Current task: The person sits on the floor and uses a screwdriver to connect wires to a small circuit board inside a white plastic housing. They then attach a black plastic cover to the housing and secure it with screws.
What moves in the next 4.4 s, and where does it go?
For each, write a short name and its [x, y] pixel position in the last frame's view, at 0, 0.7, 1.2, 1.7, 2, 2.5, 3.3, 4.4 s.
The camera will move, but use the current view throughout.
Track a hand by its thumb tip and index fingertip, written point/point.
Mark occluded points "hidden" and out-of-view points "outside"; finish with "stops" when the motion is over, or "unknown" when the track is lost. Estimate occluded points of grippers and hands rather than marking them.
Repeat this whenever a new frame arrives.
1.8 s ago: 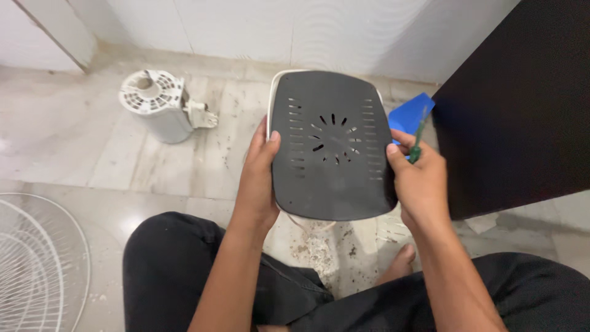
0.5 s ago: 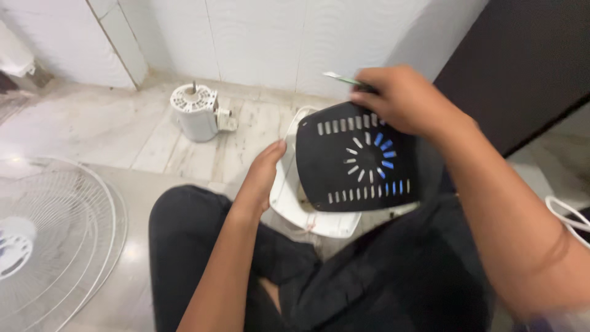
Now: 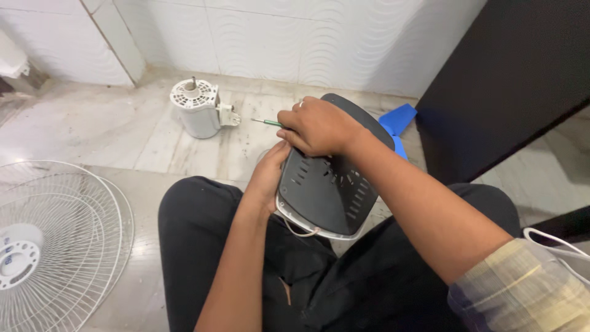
black vented plastic cover: [334, 171] [321, 146] [309, 162] [305, 181] [309, 188] [317, 193] [323, 202] [329, 192]
white plastic housing: [323, 183] [319, 160] [309, 165] [307, 175] [309, 184] [317, 190] [323, 202] [329, 192]
green-handled screwdriver: [272, 123] [399, 121] [385, 165] [387, 186] [393, 188] [397, 201] [400, 215] [404, 202]
left hand: [289, 142]/[303, 137] [264, 141]/[282, 134] [259, 156]/[257, 132] [270, 180]/[260, 150] [281, 195]/[260, 161] [285, 202]/[263, 166] [290, 214]/[281, 192] [294, 207]/[290, 200]
right hand: [281, 134]/[293, 128] [360, 128]/[385, 117] [356, 175]/[376, 172] [363, 197]/[380, 190] [371, 195]/[385, 197] [372, 206]/[388, 208] [375, 220]/[393, 219] [377, 205]/[394, 208]

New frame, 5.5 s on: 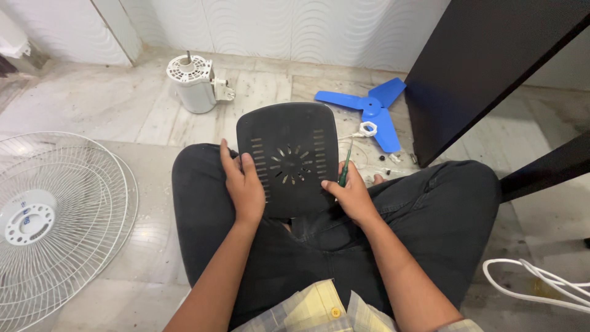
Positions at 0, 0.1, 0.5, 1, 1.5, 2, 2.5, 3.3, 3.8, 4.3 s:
black vented plastic cover: [289, 161] [291, 161] [310, 171] [305, 182] [305, 182] [305, 182] [305, 182] [305, 182] [314, 191] [316, 187]
white plastic housing: [289, 161] [291, 161] [311, 165] [306, 176] [306, 176] [306, 176] [306, 176] [306, 176] [314, 183] [317, 180]
green-handled screwdriver: [346, 167] [348, 167] [371, 157] [421, 132] [409, 136] [399, 146] [410, 139] [443, 125] [338, 133] [316, 144]
small black rubber foot with screw: [382, 158] [382, 158] [382, 158] hidden hidden hidden hidden [418, 131] [357, 137] [292, 145]
left hand: [245, 155]/[225, 140] [249, 155]/[235, 137] [283, 155]/[263, 125] [410, 142]/[410, 117] [378, 156]/[377, 152] [384, 159]/[381, 159] [391, 150]/[391, 151] [420, 133]/[423, 125] [304, 152]/[310, 136] [291, 158]/[283, 130]
right hand: [324, 181]/[334, 176] [329, 177]/[338, 173] [351, 159]/[360, 163] [404, 135]/[402, 140] [400, 150]/[397, 146] [388, 156]/[389, 156] [396, 149]/[395, 151] [427, 124]/[417, 136] [315, 149]/[312, 142] [298, 148]/[298, 140]

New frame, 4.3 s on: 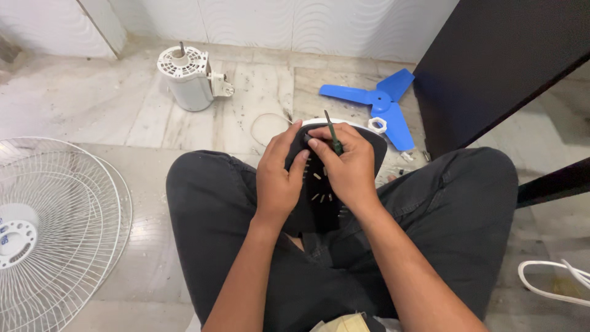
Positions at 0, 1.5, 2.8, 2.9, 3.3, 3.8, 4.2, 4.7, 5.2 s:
black vented plastic cover: [326, 183] [325, 187] [334, 152] [329, 145] [320, 140] [287, 122] [320, 159] [326, 167] [326, 166]
white plastic housing: [327, 175] [326, 182] [331, 155] [326, 147] [319, 142] [287, 124] [318, 162] [326, 168] [325, 168]
green-handled screwdriver: [334, 136] [323, 132] [331, 66] [348, 47] [416, 85] [408, 86] [318, 40] [323, 47] [309, 45]
small black rubber foot with screw: [307, 138] hidden [298, 88] [294, 75] [286, 60] [278, 75] [272, 89] [290, 88] [294, 89]
left hand: [306, 153]/[298, 122] [303, 157]/[297, 129] [298, 95]/[293, 85] [296, 81]/[292, 68] [289, 65]/[286, 58] [244, 67]/[245, 60] [277, 91]/[277, 82] [291, 89]/[289, 82] [296, 91]/[292, 85]
right hand: [313, 141]/[314, 132] [311, 140]/[315, 124] [335, 76]/[328, 46] [352, 59]/[340, 45] [417, 70]/[407, 60] [398, 77]/[399, 71] [304, 57]/[298, 67] [305, 60]/[302, 65] [296, 64]/[294, 72]

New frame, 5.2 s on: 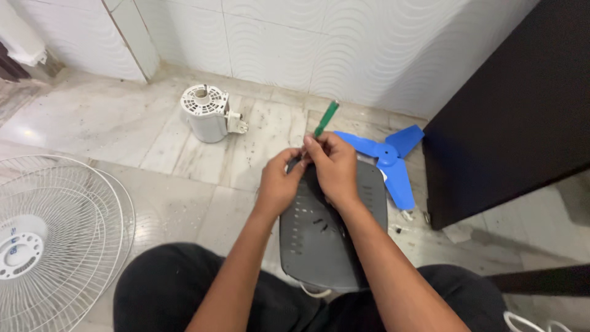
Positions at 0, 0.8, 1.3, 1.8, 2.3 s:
black vented plastic cover: [330, 224] [339, 213] [339, 205] [341, 200] [339, 212]
white plastic housing: [329, 226] [337, 214] [337, 205] [339, 201] [337, 214]
green-handled screwdriver: [323, 124] [361, 134] [345, 141] stops
right hand: [308, 141]/[306, 146] [334, 148]/[343, 134] [321, 157]/[327, 144] [319, 156]/[322, 143] [318, 153]/[320, 143]

